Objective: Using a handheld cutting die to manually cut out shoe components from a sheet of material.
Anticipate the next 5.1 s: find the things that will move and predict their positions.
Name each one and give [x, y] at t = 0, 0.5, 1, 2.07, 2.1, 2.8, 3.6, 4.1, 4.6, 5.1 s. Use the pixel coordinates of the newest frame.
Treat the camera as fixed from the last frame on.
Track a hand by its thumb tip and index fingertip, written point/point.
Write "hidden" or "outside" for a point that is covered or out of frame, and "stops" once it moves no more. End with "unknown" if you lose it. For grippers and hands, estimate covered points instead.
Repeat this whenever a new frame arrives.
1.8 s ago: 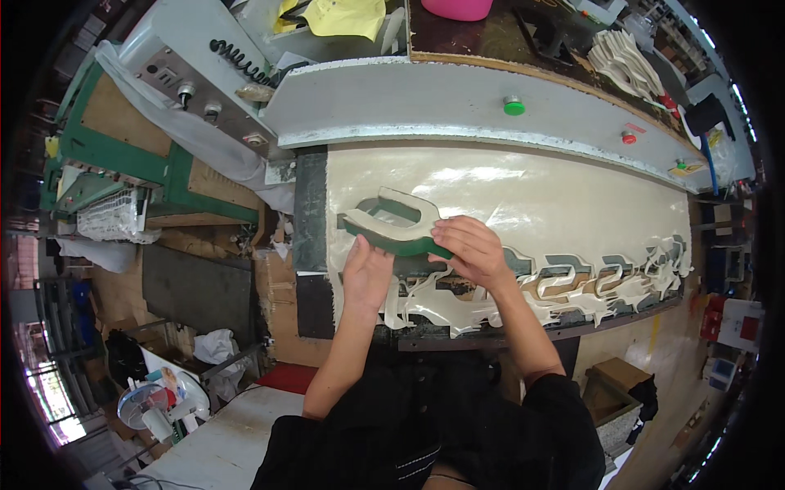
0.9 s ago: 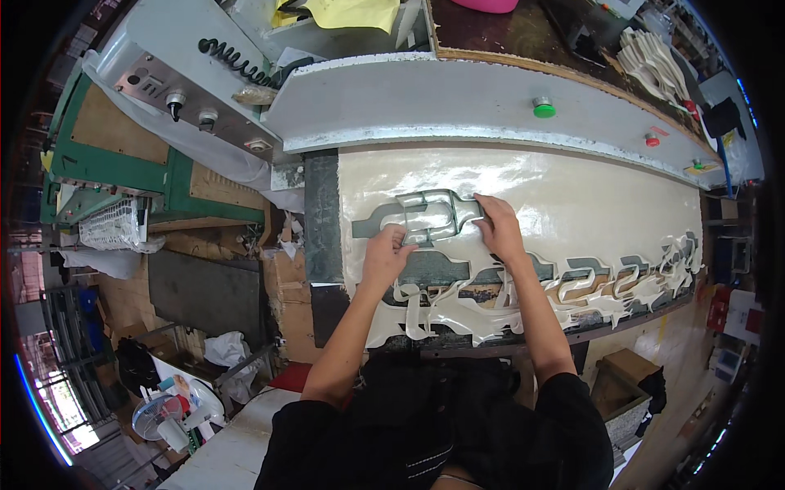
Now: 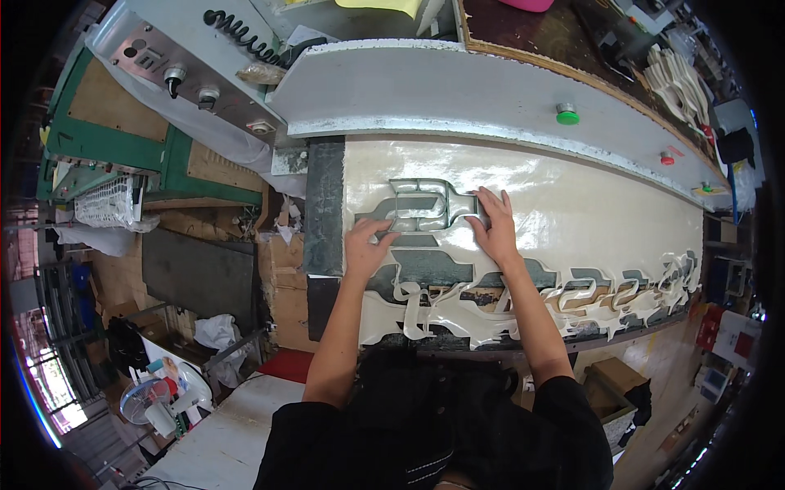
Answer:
green metal cutting die: [429, 206] [430, 205] [434, 205] [423, 157] [423, 157] [423, 157] [423, 157] [423, 157] [429, 191] [348, 183]
glossy cream material sheet: [527, 236] [527, 236] [527, 236] [548, 221] [548, 222] [519, 199] [542, 201] [549, 211] [541, 232] [541, 232]
dark sliding press table: [500, 352] [500, 352] [500, 352] [513, 302] [514, 303] [514, 292] [536, 284] [533, 303] [526, 340] [526, 340]
left hand: [396, 233]/[390, 220] [398, 234]/[391, 218] [401, 234]/[395, 215] [455, 318]/[453, 298] [457, 316]/[453, 296] [477, 281]/[452, 277] [457, 275]/[452, 259] [458, 304]/[449, 289] [473, 203]/[472, 180] [372, 193]/[351, 159]
right hand: [469, 216]/[474, 190] [469, 217]/[474, 191] [472, 216]/[477, 192] [483, 230]/[490, 211] [483, 232]/[488, 215] [541, 113]/[547, 131] [479, 281]/[491, 264] [485, 298]/[490, 291] [480, 193]/[482, 193] [472, 201]/[473, 201]

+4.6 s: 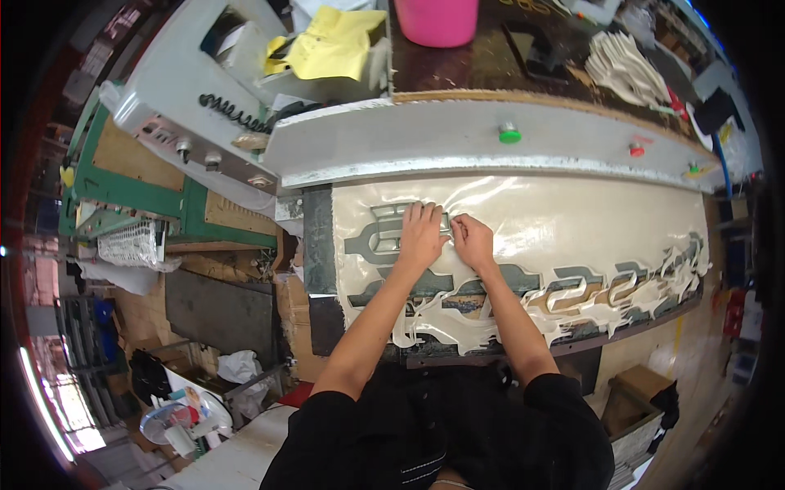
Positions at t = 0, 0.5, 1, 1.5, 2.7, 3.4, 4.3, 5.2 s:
green metal cutting die: [405, 227] [329, 227] [408, 275] [473, 229] [472, 249] [473, 253] hidden hidden
glossy cream material sheet: [521, 251] [521, 251] [521, 251] [521, 251] [521, 251] [521, 251] [514, 225] [537, 224]
dark sliding press table: [497, 355] [497, 355] [497, 355] [497, 355] [497, 355] [497, 355] [510, 287] [533, 274]
bunch of cream U-shaped cut pieces: hidden [356, 229] [414, 261] hidden hidden hidden hidden hidden
left hand: [447, 232]/[443, 212] [340, 234]/[322, 208] [355, 253]/[368, 249] [436, 239]/[434, 247] [450, 272]/[441, 259] [448, 274]/[440, 261] [441, 300]/[433, 284] [435, 286]/[432, 268]
right hand: [453, 222]/[456, 222] [445, 231]/[448, 231] [431, 305]/[454, 279] [479, 263]/[501, 213] [496, 272]/[496, 256] [504, 278]/[496, 262] [471, 156]/[476, 156] [471, 285]/[476, 268]

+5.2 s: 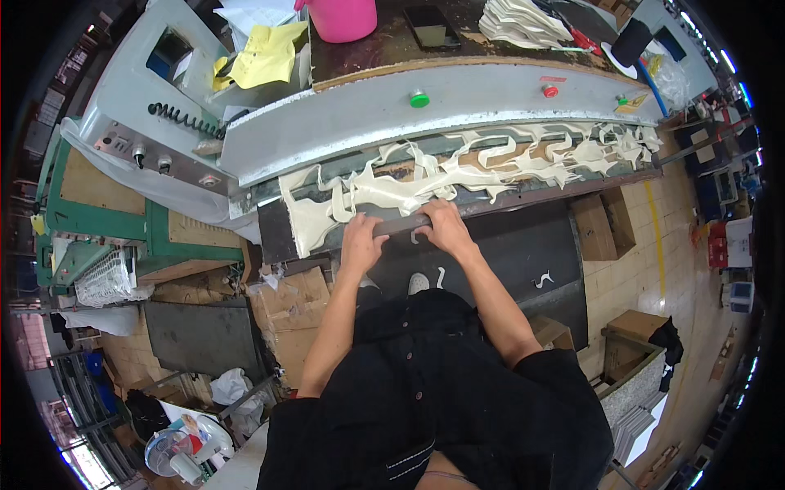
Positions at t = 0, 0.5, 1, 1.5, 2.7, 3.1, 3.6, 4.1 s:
green metal cutting die: hidden [398, 154] [406, 180] [355, 154] [381, 209] [387, 217] [419, 236] [448, 272]
dark sliding press table: [472, 208] [474, 244] [483, 269] stops
bunch of cream U-shaped cut pieces: hidden hidden hidden [371, 142] [409, 207] [403, 214] hidden hidden
left hand: [385, 238]/[379, 222] [393, 242]/[388, 239] [434, 200]/[429, 186] [363, 161]/[354, 148] [376, 247]/[369, 220] [346, 235]/[353, 218] [388, 224]/[392, 226] [457, 282]/[439, 255]
right hand: [418, 231]/[419, 214] [454, 197]/[453, 195] [444, 171]/[445, 166] [443, 172]/[443, 167] [445, 204]/[440, 198] [461, 203]/[465, 199] [446, 258]/[441, 242] [450, 271]/[444, 263]

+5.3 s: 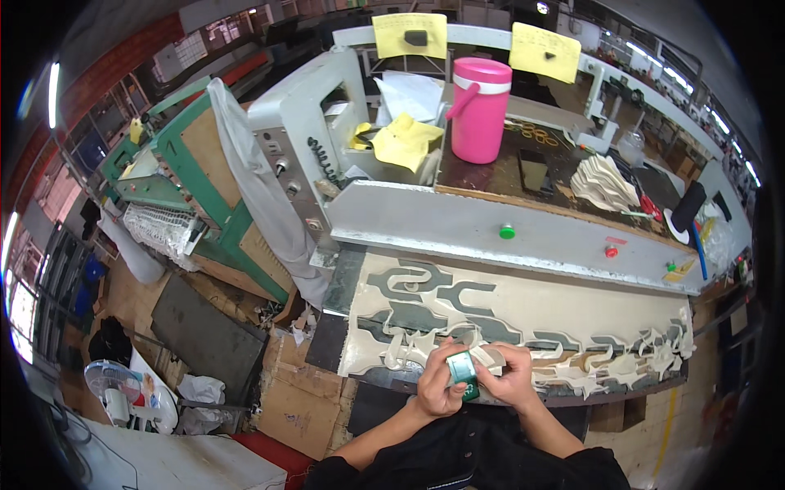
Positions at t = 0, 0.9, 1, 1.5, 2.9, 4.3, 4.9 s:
green metal cutting die: [462, 374] [452, 345] [451, 342] [421, 353] [452, 327] [460, 340] [486, 293]
bunch of cream U-shaped cut pieces: [486, 359] [464, 330] [467, 324] [515, 304] [511, 340] [533, 351] [556, 327]
left hand: [469, 382]/[463, 356] [448, 362]/[440, 343] [442, 362]/[437, 343] [382, 391]/[362, 355] [504, 354]/[502, 339] [447, 367]/[441, 325] [472, 316]/[480, 276]
right hand: [472, 364]/[473, 353] [475, 316]/[469, 317] [481, 311]/[475, 312] [529, 308]/[526, 310] [524, 332]/[517, 331] [578, 338]/[558, 343] [535, 330]/[533, 319]

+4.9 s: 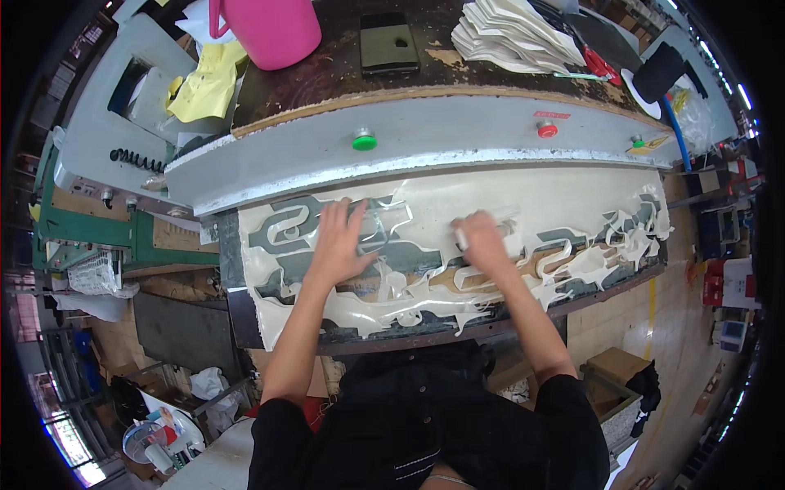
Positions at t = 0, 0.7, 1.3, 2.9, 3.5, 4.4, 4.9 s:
green metal cutting die: [374, 227] [394, 201] [391, 202] [387, 202] [388, 203] hidden hidden
glossy cream material sheet: [454, 239] [454, 239] [454, 239] [454, 239] [454, 239] [445, 226] [455, 223]
dark sliding press table: [460, 336] [460, 336] [460, 336] [460, 336] [460, 336] [441, 295] [446, 280]
bunch of cream U-shaped cut pieces: [491, 235] [474, 248] [482, 205] [483, 212] [484, 211] [489, 290] [489, 288]
left hand: [371, 253]/[363, 203] [392, 227]/[396, 187] [365, 232]/[354, 221] [365, 235]/[357, 224] [364, 234]/[358, 224] [373, 151]/[352, 170] [389, 298]/[375, 281]
right hand: [464, 242]/[458, 230] [447, 276]/[441, 249] [430, 214]/[439, 195] [426, 207]/[434, 182] [428, 209]/[436, 183] [439, 307]/[439, 292] [434, 293]/[438, 276]

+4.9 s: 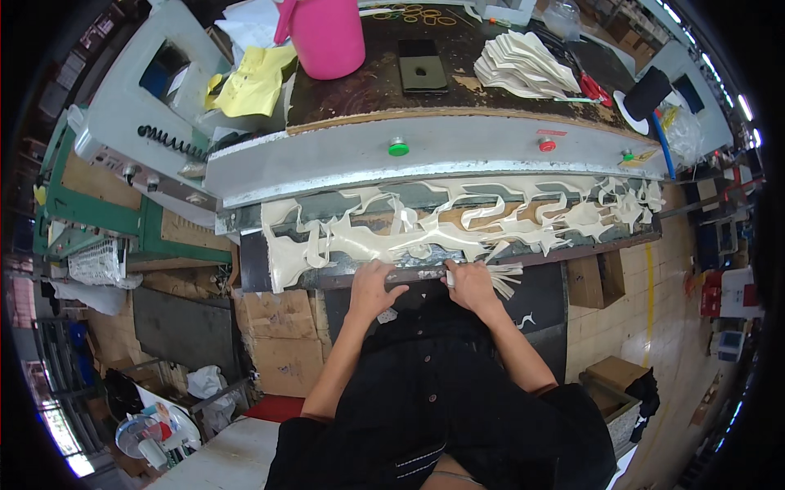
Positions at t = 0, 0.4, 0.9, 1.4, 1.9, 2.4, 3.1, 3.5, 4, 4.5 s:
green metal cutting die: hidden hidden [405, 193] [403, 219] [306, 277] [384, 313] [349, 310] [315, 286] [321, 289] [321, 289]
glossy cream material sheet: [466, 218] [465, 211] [463, 232] [457, 247] stops
dark sliding press table: [456, 269] [459, 263] [461, 310] [451, 343] stops
bunch of cream U-shaped cut pieces: [494, 277] [499, 270] [487, 300] [499, 256] [479, 255] [417, 306] [433, 296] [537, 264] [451, 304] [434, 290]
left hand: [406, 284]/[393, 268] [402, 278]/[393, 263] [417, 285]/[411, 279] [446, 228]/[440, 209] [318, 288]/[303, 272] [404, 328]/[401, 310] [319, 317]/[318, 294] [345, 271]/[338, 268] [440, 305]/[441, 266] [431, 299]/[423, 299]
right hand: [445, 281]/[449, 267] [449, 272]/[451, 257] [469, 300]/[462, 281] [459, 237]/[470, 228] [464, 240]/[467, 239] [411, 306]/[394, 282] [490, 263]/[469, 268] [531, 246]/[520, 254] [435, 320]/[452, 303] [436, 290]/[429, 273]

